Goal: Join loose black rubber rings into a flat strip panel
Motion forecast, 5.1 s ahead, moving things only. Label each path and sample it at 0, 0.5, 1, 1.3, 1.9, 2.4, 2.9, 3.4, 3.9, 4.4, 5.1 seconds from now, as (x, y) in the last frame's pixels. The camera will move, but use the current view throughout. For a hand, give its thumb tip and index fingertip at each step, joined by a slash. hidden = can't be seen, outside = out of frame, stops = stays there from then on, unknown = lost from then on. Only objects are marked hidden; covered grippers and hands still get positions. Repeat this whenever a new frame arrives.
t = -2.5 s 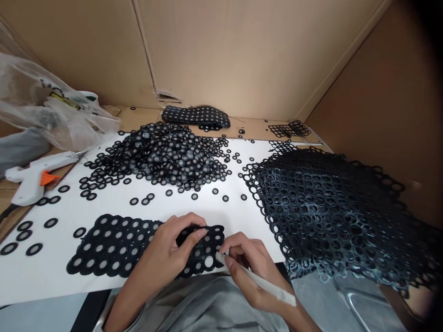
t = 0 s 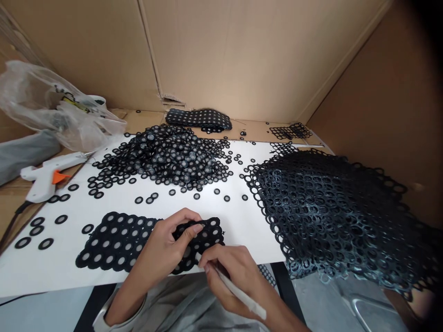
white craft knife: (232, 287) (254, 276) (245, 274) (240, 274) (259, 245) (252, 247) (254, 252) (257, 250) (253, 255) (277, 254) (276, 262)
black rubber ring strip: (151, 243) (151, 243) (151, 243) (151, 243) (154, 243) (155, 244) (158, 245) (165, 241) stops
left hand: (200, 222)/(199, 226) (204, 222)/(204, 224) (205, 223)/(205, 225) (205, 224)/(205, 226) (206, 228)/(209, 227) (207, 231)/(213, 237) (214, 238)/(220, 233) (210, 235)/(217, 245) (210, 236)/(218, 247) (214, 237)/(218, 242) (213, 236)/(223, 232)
right hand: (212, 268)/(201, 272) (226, 258)/(222, 261) (220, 258)/(215, 258) (219, 257)/(211, 258) (239, 226)/(235, 238) (225, 241)/(232, 245) (228, 247)/(233, 248) (228, 245)/(237, 246) (229, 250)/(234, 249) (277, 238)/(246, 267) (269, 240)/(250, 278)

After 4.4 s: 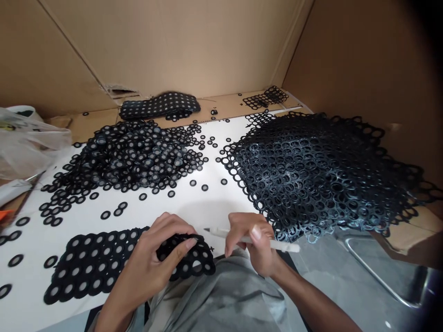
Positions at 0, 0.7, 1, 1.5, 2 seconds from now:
left hand: (190, 236)/(194, 241) (190, 235)/(198, 230) stops
right hand: (248, 225)/(225, 260) (241, 228)/(231, 269) (241, 230)/(232, 269) (239, 227)/(230, 269) (229, 226)/(239, 264)

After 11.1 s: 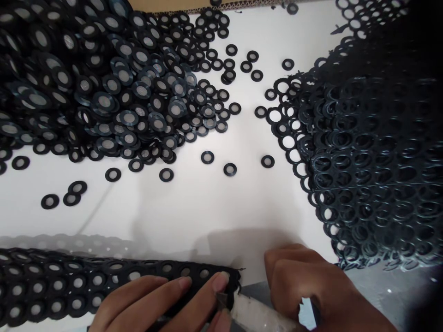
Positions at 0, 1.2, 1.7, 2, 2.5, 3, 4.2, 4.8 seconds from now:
white craft knife: (277, 323) (276, 322) outside outside outside outside outside outside
right hand: (270, 310)/outside (273, 305)/(313, 310) unknown

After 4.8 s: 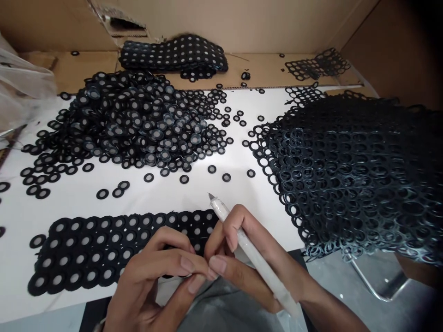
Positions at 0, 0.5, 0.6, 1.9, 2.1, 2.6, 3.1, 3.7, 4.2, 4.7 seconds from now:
white craft knife: (253, 255) (254, 254) (253, 254) (257, 245) (257, 245) (255, 246) (252, 255) (251, 251) (250, 252) (250, 244)
left hand: (184, 266)/(195, 271) (185, 264)/(197, 267) (187, 264)/(198, 267) (193, 245)/(193, 243) (195, 243)/(195, 242) (191, 245)/(192, 243) (192, 243)/(194, 236) (193, 244)/(193, 241) (190, 243)/(191, 241) (189, 238)/(188, 239)
right hand: (212, 267)/(233, 251) (213, 263)/(236, 252) (213, 261)/(235, 254) (211, 278)/(247, 252) (210, 277)/(247, 254) (213, 278)/(246, 258) (216, 279)/(245, 279) (212, 277)/(241, 270) (213, 282)/(242, 264) (211, 272)/(244, 259)

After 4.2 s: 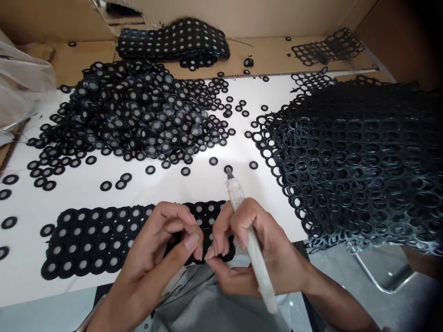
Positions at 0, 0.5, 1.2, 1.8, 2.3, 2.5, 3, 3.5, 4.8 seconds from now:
white craft knife: (251, 242) (251, 234) (249, 237) (240, 241) (240, 239) (240, 239) (248, 239) (243, 236) (237, 239)
left hand: (191, 232)/(192, 231) (189, 227)/(188, 228) (192, 229)/(189, 230) (189, 229)/(190, 229) (188, 231)/(189, 228) (188, 231)/(188, 229) (184, 224)/(182, 227) stops
right hand: (214, 270)/(242, 253) (211, 261)/(244, 248) (211, 265)/(244, 255) (214, 260)/(233, 264) (209, 268)/(233, 254) (211, 270)/(234, 254) (212, 263)/(238, 252) (208, 255)/(233, 251) (205, 259)/(230, 256)

